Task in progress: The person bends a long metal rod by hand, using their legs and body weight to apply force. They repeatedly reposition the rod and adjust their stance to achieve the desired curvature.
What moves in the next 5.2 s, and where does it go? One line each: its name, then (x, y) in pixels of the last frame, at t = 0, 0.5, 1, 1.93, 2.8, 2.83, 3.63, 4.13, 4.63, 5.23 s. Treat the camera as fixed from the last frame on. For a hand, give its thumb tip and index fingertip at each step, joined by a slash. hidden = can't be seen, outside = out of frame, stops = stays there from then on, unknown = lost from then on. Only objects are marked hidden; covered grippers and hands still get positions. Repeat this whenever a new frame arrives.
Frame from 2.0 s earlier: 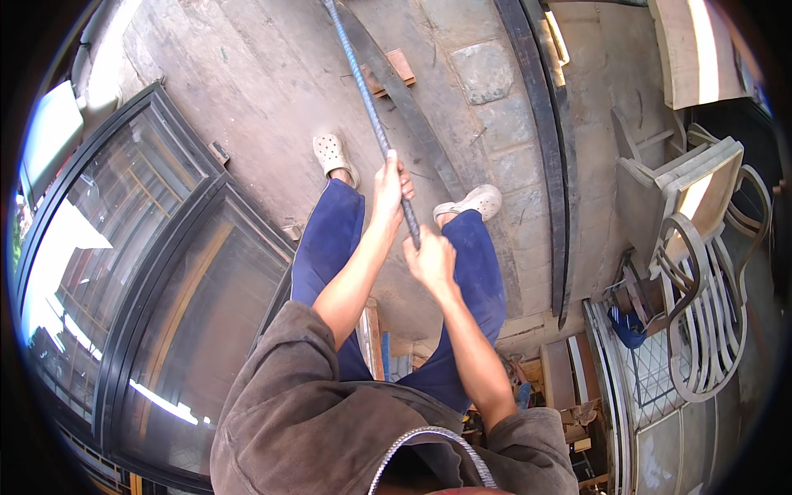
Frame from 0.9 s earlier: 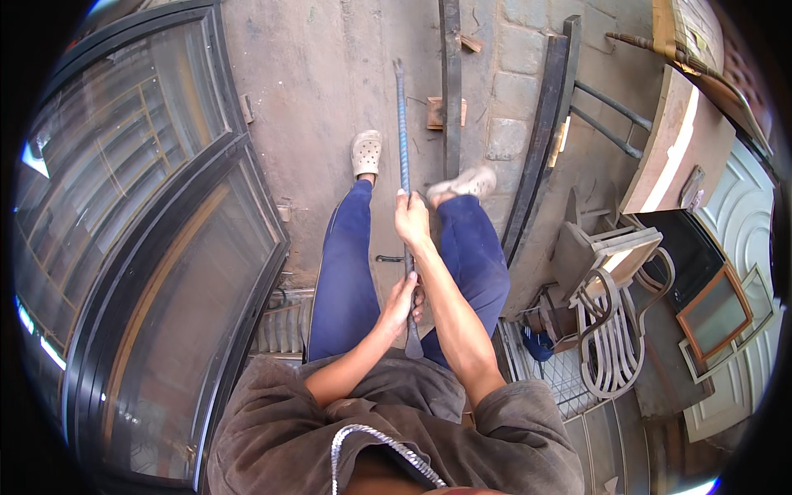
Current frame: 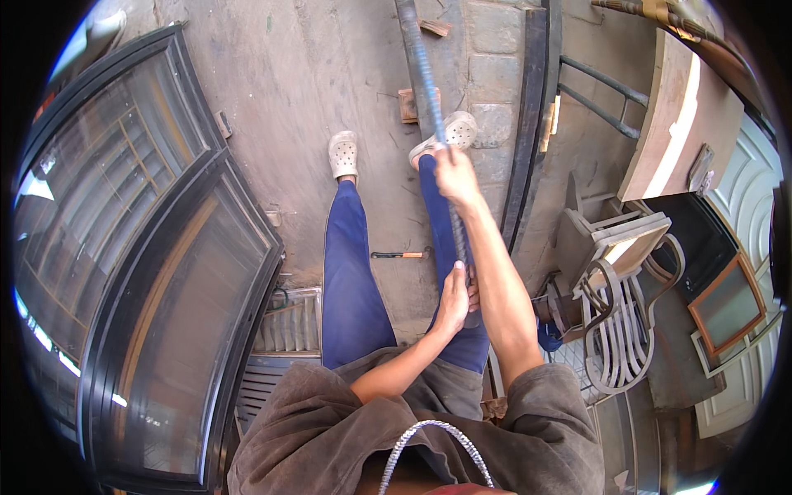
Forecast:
blue ribbed metal rod (crowbar): (443, 146) (442, 140) (447, 144) (353, 183) (360, 196) (360, 195) (359, 199) (413, 169) (434, 150) (432, 148)
small narrow wooden block: (434, 27) (434, 27) (434, 27) (438, 23) (418, 48) stops
left hand: (456, 261)/(472, 278) (460, 243)/(479, 255) (459, 242)/(477, 259) (365, 280)/(376, 294) (370, 273)/(381, 286) (369, 273)/(381, 286) (376, 275)/(379, 287) (416, 283)/(426, 290) (450, 247)/(454, 261) (453, 245)/(449, 238)
right hand: (437, 147)/(436, 155) (438, 136)/(441, 145) (440, 141)/(440, 150) (441, 33)/(450, 17) (414, 66)/(431, 63) (414, 64)/(430, 61) (389, 123)/(409, 117) (412, 144)/(423, 132) (430, 123)/(437, 113) (431, 186)/(437, 194)

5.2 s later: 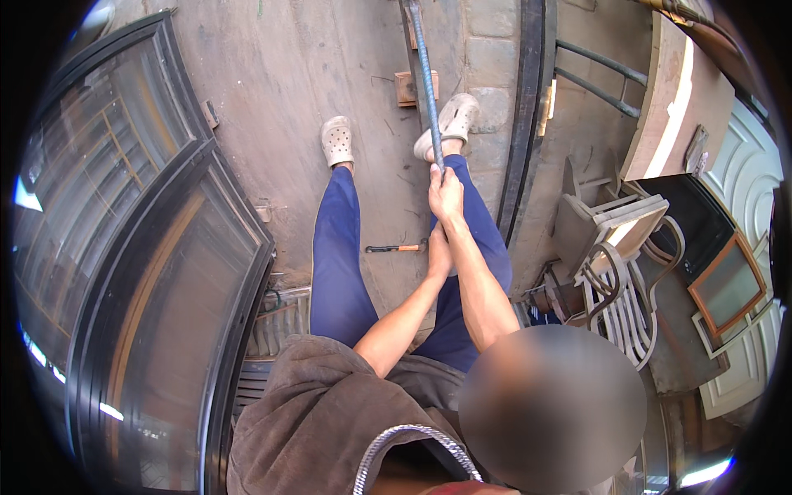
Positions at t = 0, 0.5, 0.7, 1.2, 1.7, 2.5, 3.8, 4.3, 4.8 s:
blue ribbed metal rod (crowbar): (434, 130) (436, 119) (433, 123) (434, 139) (452, 132) (432, 128) (423, 125) (422, 127) (434, 135)
left hand: (460, 231)/(455, 225) (461, 218)/(450, 211) (464, 214)/(451, 207) (448, 215)/(442, 213) (484, 223)/(480, 223) (454, 221)/(451, 224) (439, 215)/(437, 214) (439, 213)/(436, 214) (456, 228)/(458, 230)
right hand: (436, 168)/(441, 178) (439, 165)/(443, 173) (439, 164)/(443, 171) (434, 183)/(443, 184) (455, 178)/(461, 184) (431, 175)/(439, 181) (429, 190)/(436, 184) (428, 192)/(436, 185) (438, 195)/(442, 185)

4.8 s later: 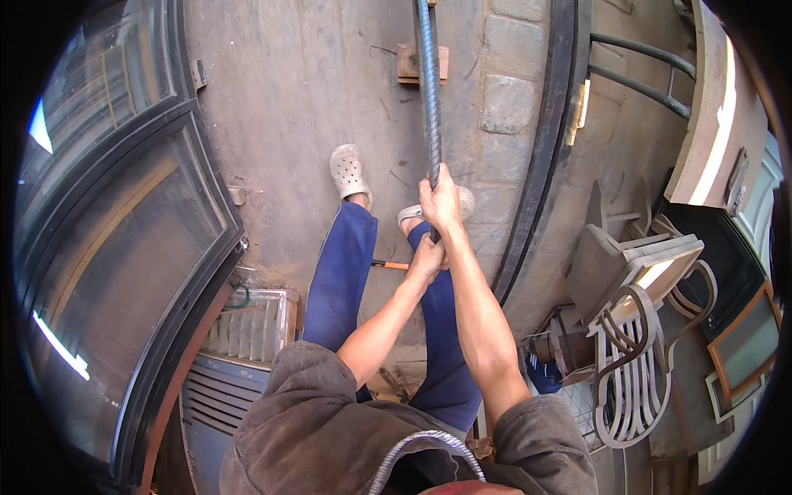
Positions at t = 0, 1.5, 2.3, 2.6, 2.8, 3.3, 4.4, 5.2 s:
left hand: (449, 234)/(452, 237) (451, 225)/(450, 230) (444, 220)/(442, 220) (438, 217)/(438, 218) (434, 212)/(435, 214) (440, 216)/(440, 220) (447, 223)/(445, 229) (458, 229)/(453, 227)
right hand: (427, 182)/(436, 172) (432, 169)/(440, 176) (429, 188)/(438, 195) (426, 183)/(428, 192) (423, 183)/(427, 189) (426, 180)/(432, 186) (433, 183)/(434, 192) (435, 181)/(439, 190)

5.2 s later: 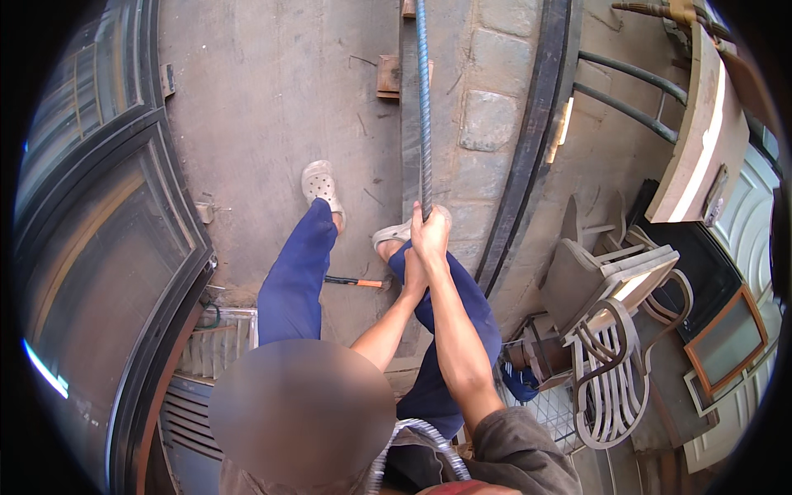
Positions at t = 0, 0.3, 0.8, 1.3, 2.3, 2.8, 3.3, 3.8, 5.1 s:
blue ribbed metal rod (crowbar): (426, 121) (429, 119) (422, 121) (425, 117) (412, 117) (422, 119) (410, 118) (423, 122) (418, 120)
left hand: (438, 252)/(433, 250) (439, 248)/(435, 250) (432, 248)/(428, 246) (434, 243)/(431, 243) (417, 243)/(409, 242) (423, 249)/(424, 252) (406, 246)/(407, 246) (430, 242)/(427, 245) (419, 244)/(418, 240)
right hand: (418, 205)/(421, 214) (423, 204)/(426, 213) (417, 207)/(421, 211) (418, 203)/(423, 209) (395, 198)/(397, 220) (409, 202)/(412, 208) (396, 202)/(396, 211) (409, 199)/(408, 210) (409, 204)/(410, 215)

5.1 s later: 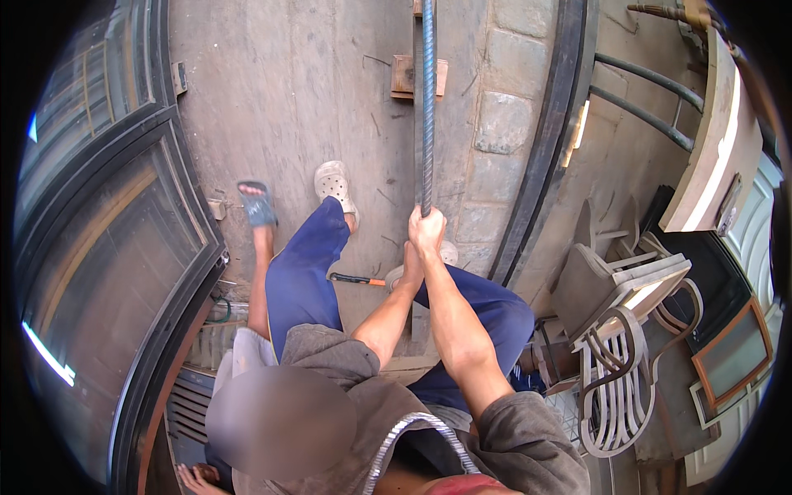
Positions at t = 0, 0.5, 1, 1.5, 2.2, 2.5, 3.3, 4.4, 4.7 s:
left hand: (428, 246)/(427, 243) (430, 246)/(429, 245) (440, 238)/(438, 240) (447, 239)/(443, 244) (427, 255)/(427, 258) (437, 256)/(435, 259) (433, 250)/(432, 253) (433, 243)/(432, 249) (436, 241)/(433, 248)
right hand: (418, 207)/(419, 218) (419, 209)/(419, 215) (422, 195)/(425, 210) (433, 188)/(430, 212) (417, 187)/(417, 206) (425, 189)/(428, 210) (421, 191)/(431, 202) (421, 204)/(425, 211) (421, 200)/(422, 209)

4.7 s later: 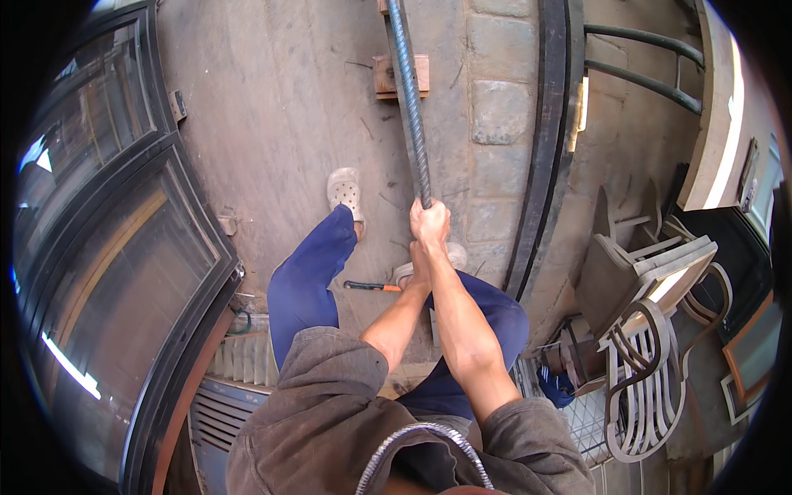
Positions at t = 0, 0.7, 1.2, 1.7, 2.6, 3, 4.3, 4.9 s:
blue ribbed metal rod (crowbar): (415, 118) (417, 111) (440, 114) (495, 83) (505, 91) (544, 77) (539, 146) (529, 103)
left hand: (440, 241)/(438, 249) (444, 239)/(442, 241) (430, 253)/(411, 235) (285, 257)/(281, 258) (452, 288)/(453, 288) (469, 288)/(471, 287) unknown
right hand: (417, 200)/(420, 209) (421, 198)/(424, 206) (435, 196)/(444, 196) (535, 193)/(549, 200) (548, 172)/(553, 196) (592, 165)/(590, 191) (584, 238)/(572, 267) (591, 191)/(575, 219)

